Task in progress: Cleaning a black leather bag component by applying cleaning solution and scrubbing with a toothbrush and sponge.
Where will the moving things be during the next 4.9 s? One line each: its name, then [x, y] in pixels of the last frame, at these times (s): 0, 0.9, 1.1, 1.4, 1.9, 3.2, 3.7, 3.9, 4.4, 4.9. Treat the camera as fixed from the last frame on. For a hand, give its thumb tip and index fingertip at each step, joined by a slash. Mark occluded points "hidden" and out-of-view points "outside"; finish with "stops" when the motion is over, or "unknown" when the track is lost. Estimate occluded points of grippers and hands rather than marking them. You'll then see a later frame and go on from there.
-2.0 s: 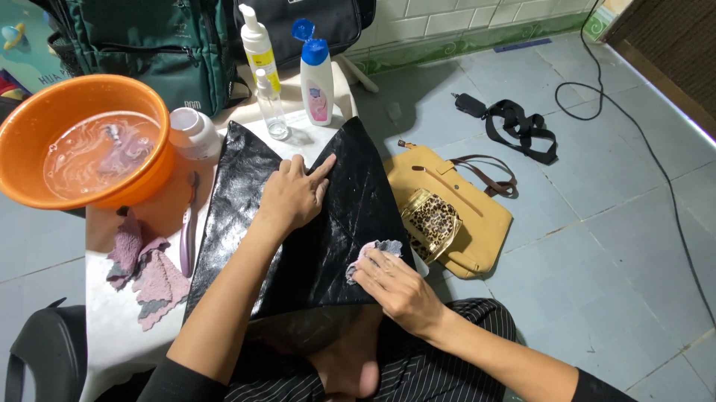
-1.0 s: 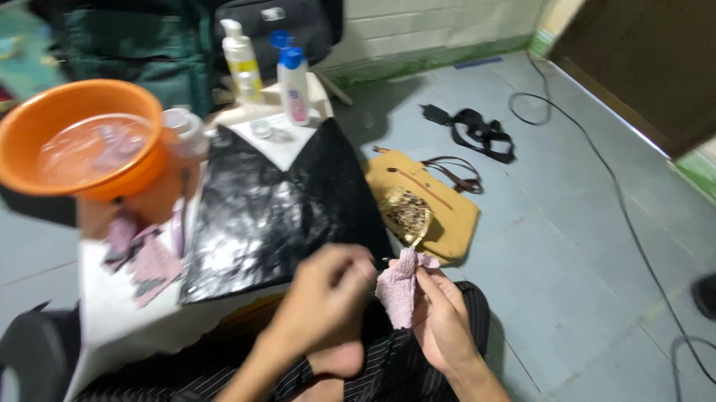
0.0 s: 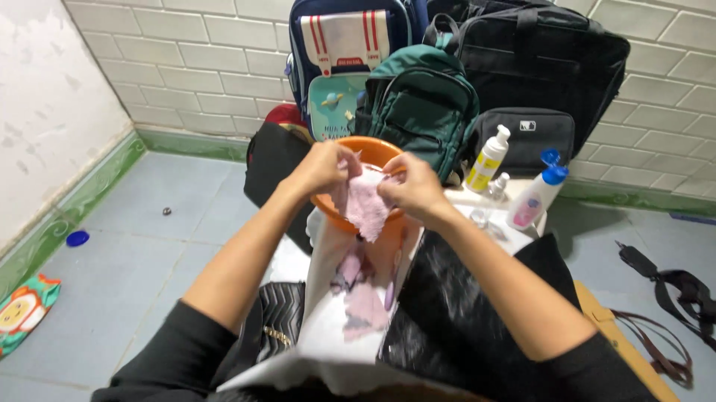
grey and pink cloth: [365, 203] [374, 161] [371, 168] [373, 189] [369, 179] [376, 164] [361, 156] [362, 161] [362, 164] [377, 150]
left hand: [349, 173]/[362, 174] [366, 154]/[387, 119] [363, 161]/[380, 135] [356, 177]/[359, 174] [357, 162]/[358, 163] [378, 126]/[375, 141] [363, 128]/[369, 132] [344, 133]/[345, 129] [366, 145]/[357, 119] [376, 156]/[377, 151]
right hand: [379, 192]/[381, 178] [369, 157]/[373, 131] [379, 157]/[373, 151] [381, 183]/[376, 177] [386, 159]/[382, 155] [385, 126]/[370, 126] [365, 172]/[363, 134] [364, 166]/[369, 132] [362, 166]/[362, 143] [381, 148]/[385, 143]

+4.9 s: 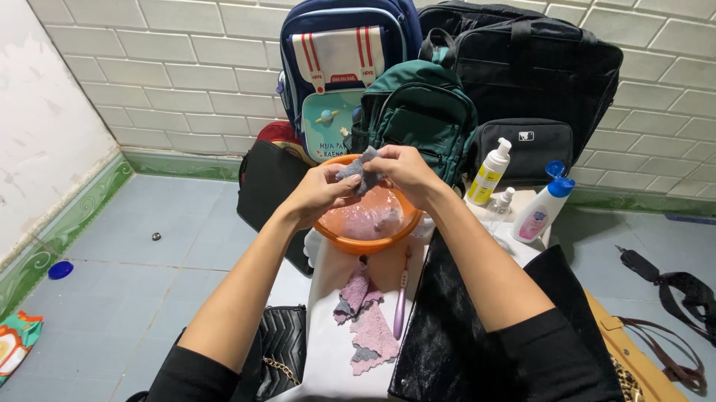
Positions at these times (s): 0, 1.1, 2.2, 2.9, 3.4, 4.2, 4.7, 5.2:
grey and pink cloth: [360, 171] [346, 186] [360, 174] hidden hidden [353, 179] [356, 182] [353, 177]
left hand: [359, 178]/[360, 172] [344, 181]/[345, 178] [361, 175]/[365, 178] [319, 170]/[340, 183] [334, 181]/[335, 187] [352, 171]/[345, 172] [349, 186]/[352, 187] [352, 188]/[346, 198]
right hand: [364, 169]/[367, 163] [358, 187]/[355, 188] [354, 168]/[346, 164] [334, 159]/[347, 183] [334, 186]/[337, 193] [361, 196]/[350, 162] [373, 189]/[363, 170] [370, 159]/[362, 165]

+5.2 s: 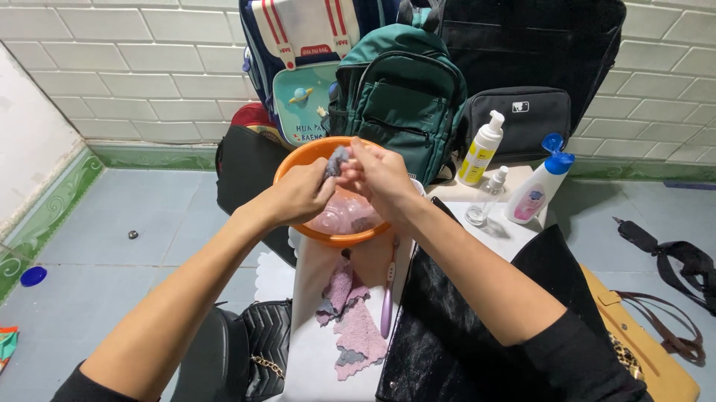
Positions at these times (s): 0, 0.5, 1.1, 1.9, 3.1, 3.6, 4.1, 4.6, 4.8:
grey and pink cloth: [337, 163] [332, 164] [345, 162] [320, 109] outside outside outside outside outside
left hand: [335, 176]/[330, 187] [333, 166]/[326, 191] [352, 167]/[335, 188] [307, 129]/[302, 130] outside outside/[498, 401] outside [491, 391]/[476, 388] outside
right hand: [354, 143]/[346, 149] [350, 162]/[329, 154] [349, 145]/[348, 171] [370, 126]/[381, 141] outside outside outside outside outside

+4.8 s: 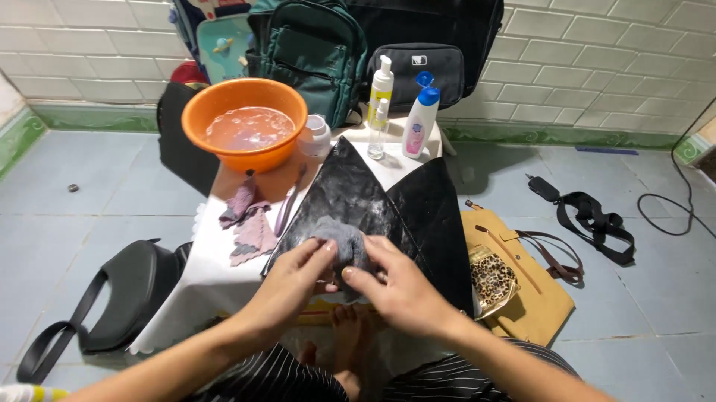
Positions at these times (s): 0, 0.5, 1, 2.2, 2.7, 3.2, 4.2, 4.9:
grey and pink cloth: [341, 252] [380, 265] [357, 277] [230, 232] [213, 243] stops
mauve cloth: [238, 202] [238, 202] [238, 202] [238, 202] [227, 203] [212, 156] [193, 156] [190, 126]
pink cloth with grey patch: [253, 234] [253, 234] [253, 234] [253, 234] [253, 234] [253, 234] [261, 235] [232, 159]
left hand: [335, 249]/[349, 250] [367, 251]/[383, 260] [337, 255]/[349, 264] [205, 249]/[197, 238] [188, 247]/[182, 234] [191, 138]/[208, 142] [196, 103]/[195, 102] [210, 119]/[220, 109]
right hand: [352, 273]/[345, 239] [396, 267]/[389, 260] [377, 284]/[357, 287] [259, 215]/[251, 196] [243, 191]/[238, 193] [221, 136]/[201, 104] [249, 206]/[257, 205] [249, 144]/[244, 125]

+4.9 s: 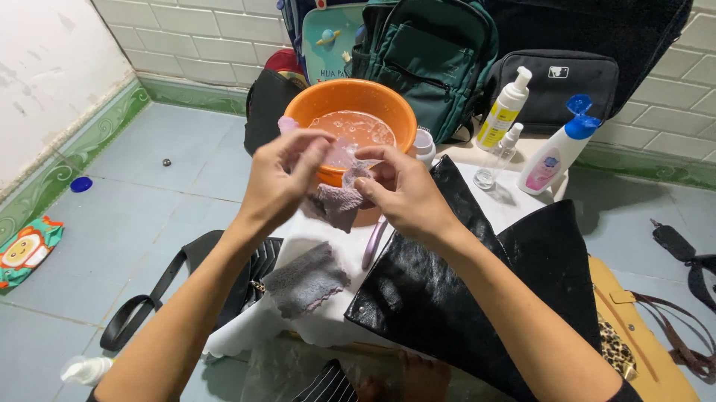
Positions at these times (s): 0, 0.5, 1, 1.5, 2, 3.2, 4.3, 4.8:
pink cloth with grey patch: [341, 198] [350, 200] [356, 223] [319, 195] [346, 180] [338, 194] stops
glossy black leather bag: [481, 279] [481, 279] [481, 279] [481, 279] [481, 279] [479, 310] [550, 307] [697, 267]
left hand: [328, 152]/[337, 138] [340, 201]/[345, 202] [349, 228]/[342, 208] [319, 173]/[328, 160] [349, 153]/[351, 149] [403, 346]/[392, 287] [553, 344]/[614, 315] outside
right hand: [362, 182]/[358, 155] [361, 166]/[371, 182] [359, 227]/[360, 192] [338, 201]/[335, 199] [364, 201]/[377, 169] [587, 348]/[579, 338] [639, 351]/[593, 336] [655, 397]/[597, 348]

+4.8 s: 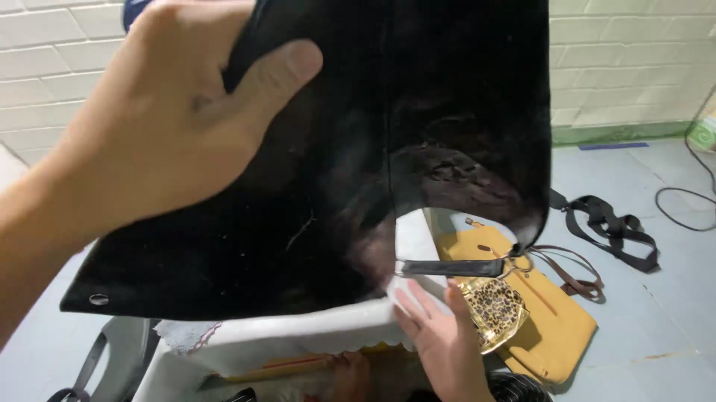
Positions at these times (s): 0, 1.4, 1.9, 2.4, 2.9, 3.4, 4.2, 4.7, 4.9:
glossy black leather bag: [358, 179] [369, 273] [338, 251] [343, 248] [352, 267] [350, 268] [342, 268] [341, 274] [343, 276]
small clear spray bottle: [357, 157] [357, 157] [357, 157] [357, 157] [357, 157] [357, 157] [362, 142] [439, 249] [428, 248]
left hand: [305, 62]/[285, 66] [289, 236]/[287, 241] [269, 252]/[259, 232] [277, 250]/[271, 239] [277, 246]/[271, 235] [278, 248]/[272, 236] [283, 262]/[269, 242] stops
right hand: [452, 294]/[436, 278] [429, 273]/[437, 262] [426, 234]/[431, 242] [434, 232]/[433, 229] [442, 233]/[436, 233] [434, 249]/[446, 249] [345, 158]/[362, 143] [428, 270]/[426, 215] [420, 265]/[410, 220]

